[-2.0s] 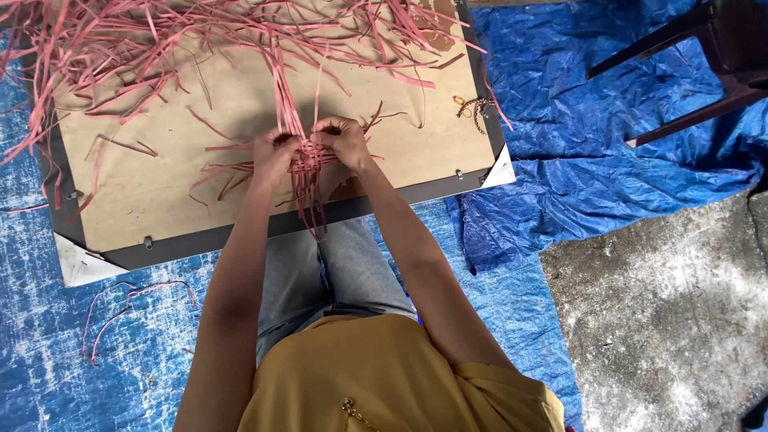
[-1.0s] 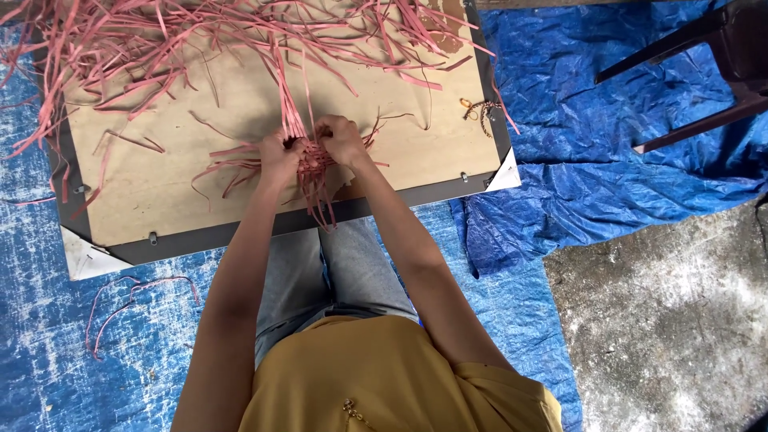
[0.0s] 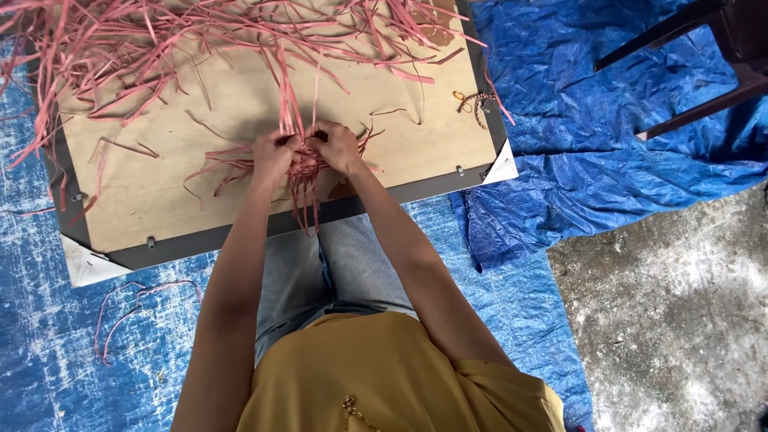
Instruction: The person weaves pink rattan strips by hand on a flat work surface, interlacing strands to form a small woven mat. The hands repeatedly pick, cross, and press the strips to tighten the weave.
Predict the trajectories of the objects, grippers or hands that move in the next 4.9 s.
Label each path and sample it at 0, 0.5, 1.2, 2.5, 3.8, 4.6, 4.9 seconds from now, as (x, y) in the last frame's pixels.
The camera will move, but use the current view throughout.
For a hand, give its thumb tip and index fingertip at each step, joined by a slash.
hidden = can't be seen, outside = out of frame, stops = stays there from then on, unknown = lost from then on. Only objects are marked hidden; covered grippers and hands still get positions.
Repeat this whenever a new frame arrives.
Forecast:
left hand: (306, 137)/(305, 141) (300, 140)/(301, 141) (295, 139)/(298, 145) (296, 143)/(292, 144) (287, 144)/(247, 112) (288, 169)/(285, 140) (288, 173)/(287, 149)
right hand: (305, 140)/(302, 136) (303, 139)/(305, 134) (299, 147)/(306, 144) (320, 170)/(312, 147) (316, 173)/(310, 152) stops

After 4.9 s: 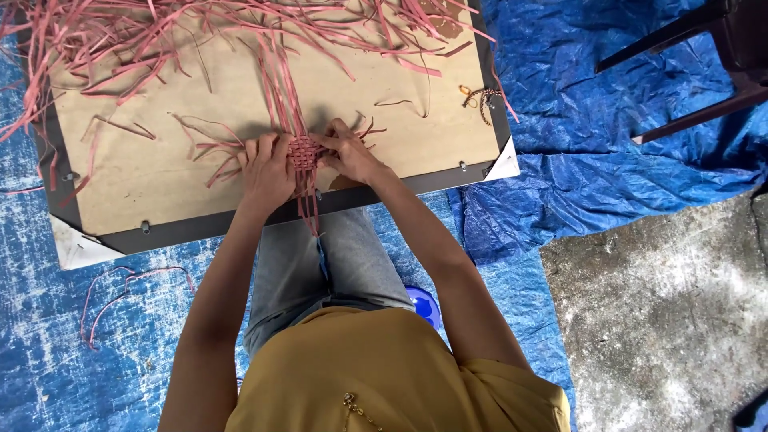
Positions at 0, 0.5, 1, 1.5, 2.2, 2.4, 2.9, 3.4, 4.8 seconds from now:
left hand: (291, 162)/(290, 138) (306, 181)/(289, 139) (304, 181)/(286, 137) (303, 179)/(285, 140) (302, 179)/(282, 140) (302, 180)/(283, 142) (304, 180)/(283, 141) (303, 181)/(285, 141) (289, 172)/(284, 140)
right hand: (316, 163)/(309, 136) (316, 162)/(309, 137) (317, 146)/(302, 133) (309, 139)/(298, 136) (306, 135)/(301, 133) (308, 138)/(299, 134) (305, 137)/(300, 138) (315, 152)/(298, 140) (313, 152)/(310, 148)

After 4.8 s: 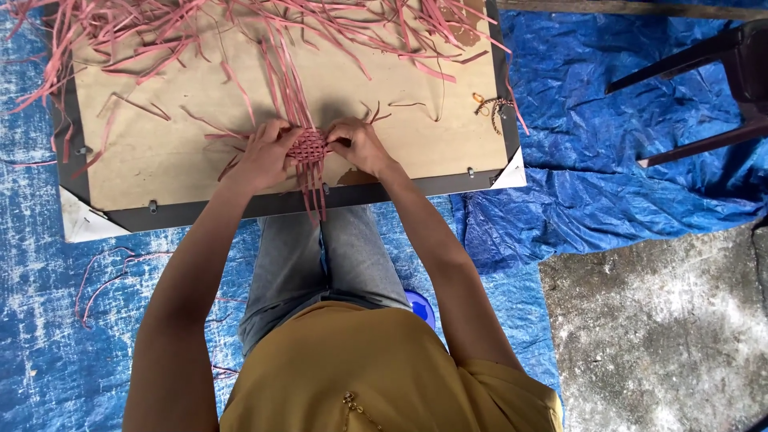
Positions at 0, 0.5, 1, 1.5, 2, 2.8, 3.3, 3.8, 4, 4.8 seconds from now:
right hand: (327, 146)/(325, 142) (323, 148)/(324, 143) (328, 151)/(314, 129) (326, 153)/(296, 125) (325, 158)/(316, 136) (326, 161)/(300, 126) (326, 161)/(304, 125) (320, 167)/(305, 126) (318, 166)/(306, 134) (319, 169)/(299, 123)

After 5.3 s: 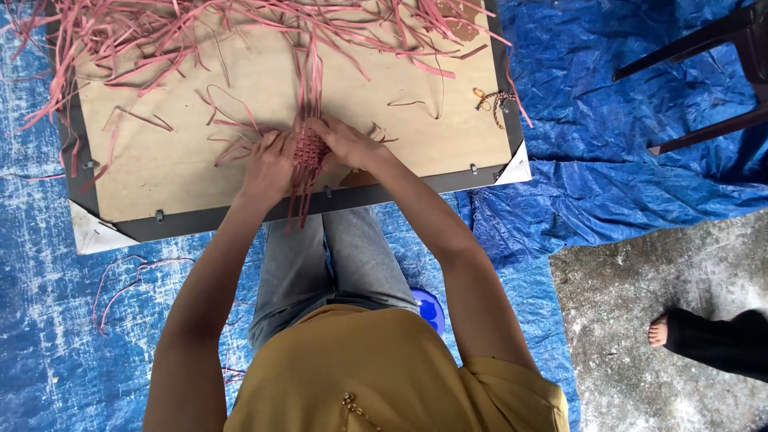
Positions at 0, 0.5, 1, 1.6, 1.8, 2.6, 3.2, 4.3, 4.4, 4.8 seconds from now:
left hand: (297, 163)/(298, 134) (301, 161)/(300, 134) (306, 151)/(305, 136) (326, 160)/(303, 136) (313, 152)/(303, 135) (309, 149)/(306, 132) (311, 150)/(304, 131) (324, 157)/(304, 132) stops
right hand: (316, 175)/(302, 121) (322, 174)/(306, 138) (321, 170)/(310, 126) (330, 160)/(321, 140) (325, 149)/(317, 129) (327, 139)/(314, 137) (330, 135)/(323, 140) (325, 139)/(317, 132) stops

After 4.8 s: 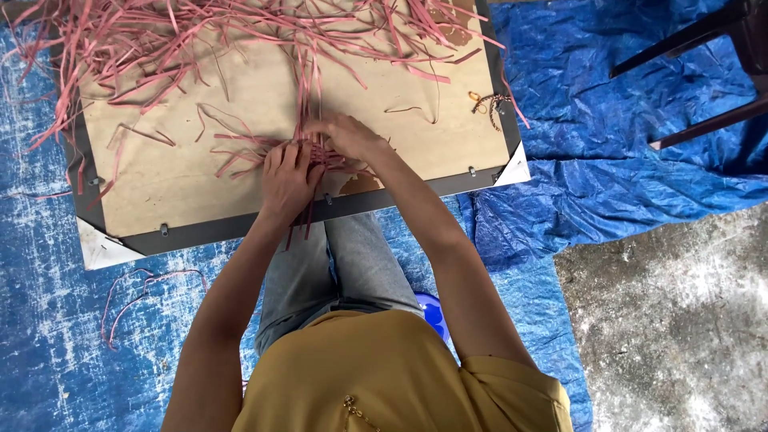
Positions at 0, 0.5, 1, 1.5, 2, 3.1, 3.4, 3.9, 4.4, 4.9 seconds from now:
right hand: (328, 145)/(316, 142) (333, 129)/(326, 133) (310, 138)/(306, 137) (328, 135)/(323, 126) (326, 160)/(331, 154) (323, 166)/(330, 149) (324, 166)/(332, 154) (328, 166)/(337, 161) (330, 151)/(326, 148) (326, 171)/(327, 155)

